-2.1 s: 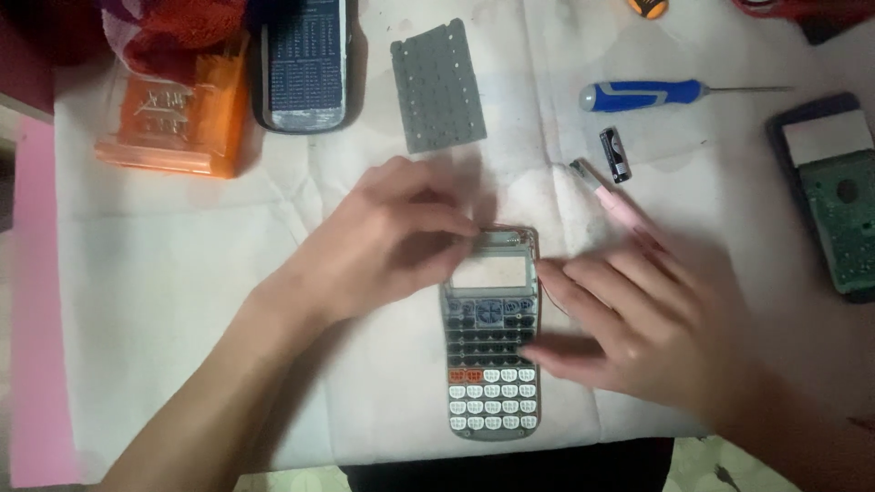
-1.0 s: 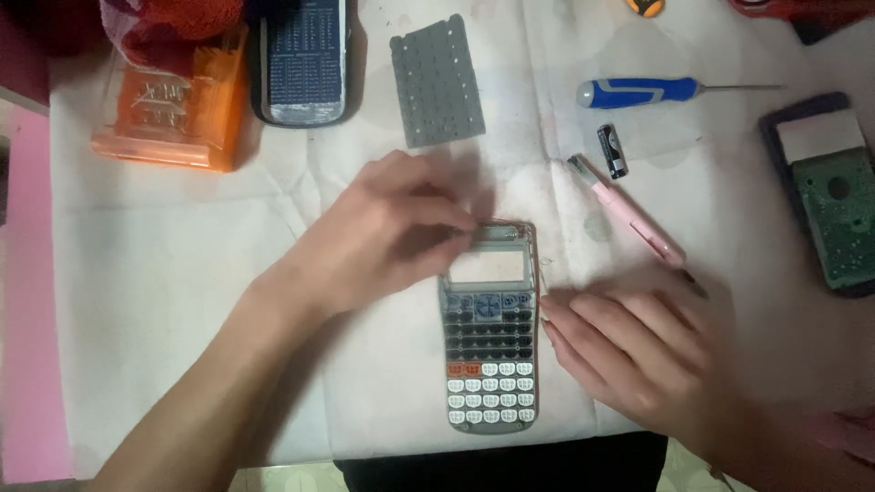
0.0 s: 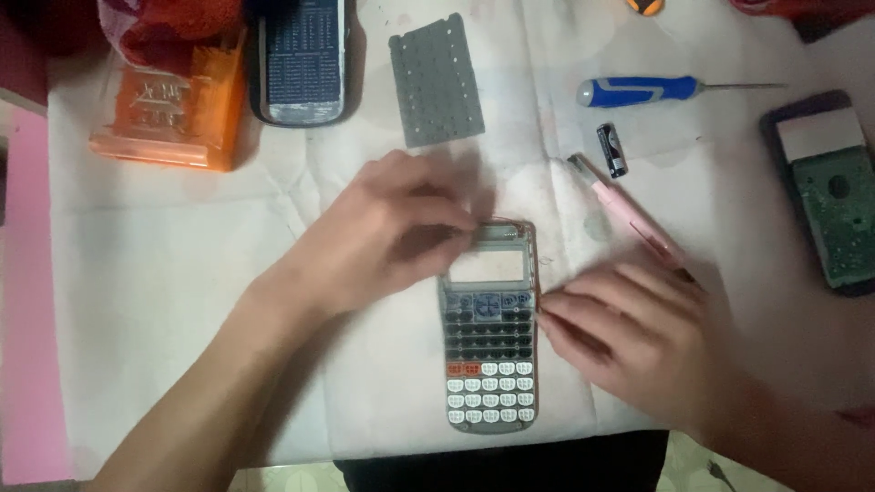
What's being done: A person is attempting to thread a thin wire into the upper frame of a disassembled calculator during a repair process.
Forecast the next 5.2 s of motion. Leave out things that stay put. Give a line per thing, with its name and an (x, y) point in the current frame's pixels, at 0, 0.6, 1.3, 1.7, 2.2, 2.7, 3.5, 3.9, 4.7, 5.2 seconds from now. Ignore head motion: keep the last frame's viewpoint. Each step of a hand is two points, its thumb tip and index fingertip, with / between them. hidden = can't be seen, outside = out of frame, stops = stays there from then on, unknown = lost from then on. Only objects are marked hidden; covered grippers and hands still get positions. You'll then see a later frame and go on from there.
left hand: (469, 246)/(472, 233) (468, 248)/(473, 235) (462, 250)/(465, 236) (447, 218)/(468, 209) (507, 283)/(532, 255) (499, 303)/(534, 291) (510, 282)/(530, 229) (516, 285)/(531, 228) (516, 279)/(531, 228) (514, 252)/(527, 231)
right hand: (536, 307)/(549, 308) (549, 288)/(545, 274) (553, 282)/(549, 276) (548, 284)/(544, 276) (543, 292)/(543, 279) (543, 304)/(544, 289) (557, 302)/(554, 276) (557, 297)/(563, 271) (551, 283)/(552, 266) (537, 296)/(536, 285)

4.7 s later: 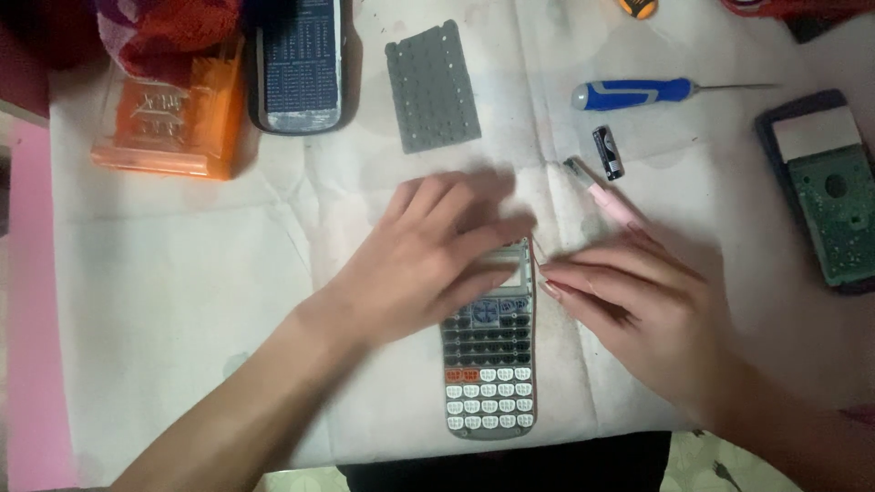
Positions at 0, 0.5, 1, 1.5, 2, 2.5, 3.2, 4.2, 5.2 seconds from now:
thin red wire: (540, 260) (530, 272) (528, 274) (526, 273) (527, 274) (525, 273) (523, 271) (528, 298) (526, 272)
left hand: (511, 281)/(525, 230) (509, 255)/(522, 233) (509, 259)/(519, 235) (509, 261)/(515, 235) (510, 258)/(517, 237) (506, 256)/(517, 239) (504, 258)/(517, 240) (509, 312)/(514, 243) (506, 313)/(513, 242)
right hand: (546, 284)/(547, 268) (532, 298)/(531, 287) (531, 334)/(532, 287) (527, 300)/(530, 287) (529, 308)/(536, 293) (527, 304)/(531, 288) (528, 277)/(540, 282) (532, 319)/(525, 279) (507, 315)/(546, 287)

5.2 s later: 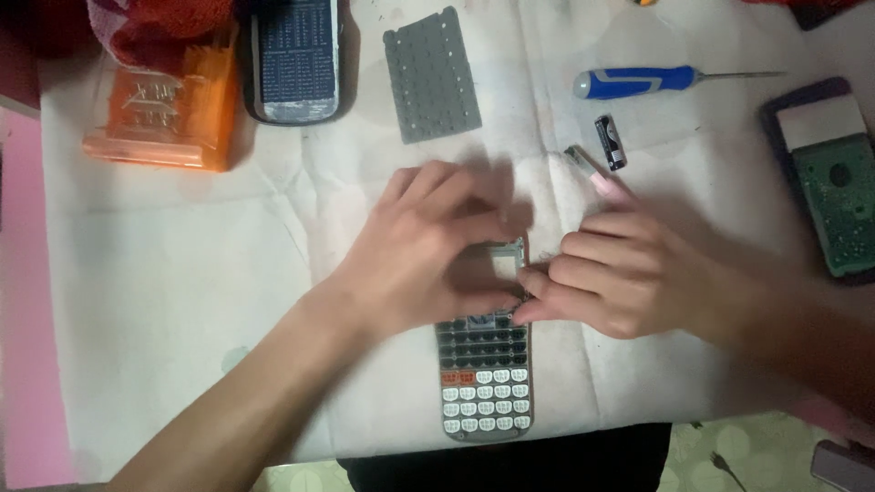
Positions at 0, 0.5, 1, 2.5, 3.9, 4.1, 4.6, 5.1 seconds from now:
black AAA battery: (611, 142) (611, 142) (611, 142) hidden (606, 142) (600, 141) (522, 197) (477, 233)
left hand: (508, 306)/(515, 234) (506, 304)/(515, 233) (507, 287)/(511, 244) (443, 242)/(453, 233) (452, 247)/(445, 247) (461, 238)/(439, 239) (457, 244)/(441, 243) (452, 244)/(444, 244)
right hand: (509, 307)/(549, 279) (508, 305)/(537, 278) (513, 295)/(524, 277) (516, 189)/(518, 183) (590, 146)/(609, 132) (598, 139)/(610, 128) (533, 205)/(514, 159) (472, 243)/(459, 225)

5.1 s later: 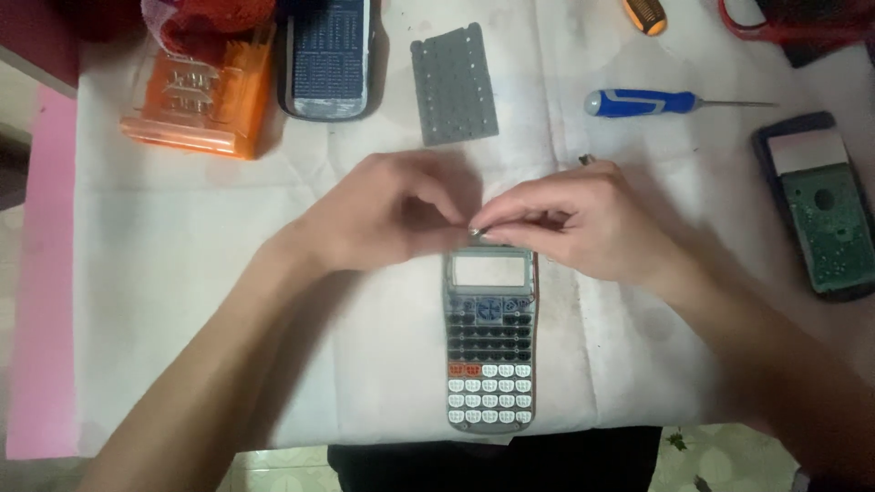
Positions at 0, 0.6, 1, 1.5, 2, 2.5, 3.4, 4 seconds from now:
left hand: (467, 242)/(459, 242) (472, 257)/(460, 236) (474, 257)/(462, 238) (472, 263)/(456, 243) (466, 263)/(450, 247) (471, 258)/(448, 243) (475, 262)/(456, 241) (471, 267)/(455, 245)
right hand: (486, 241)/(475, 224) (478, 243)/(466, 228) (479, 248)/(459, 235) (503, 267)/(464, 236) (513, 256)/(460, 238) (522, 257)/(470, 247) (521, 264)/(473, 243) (558, 256)/(526, 223)

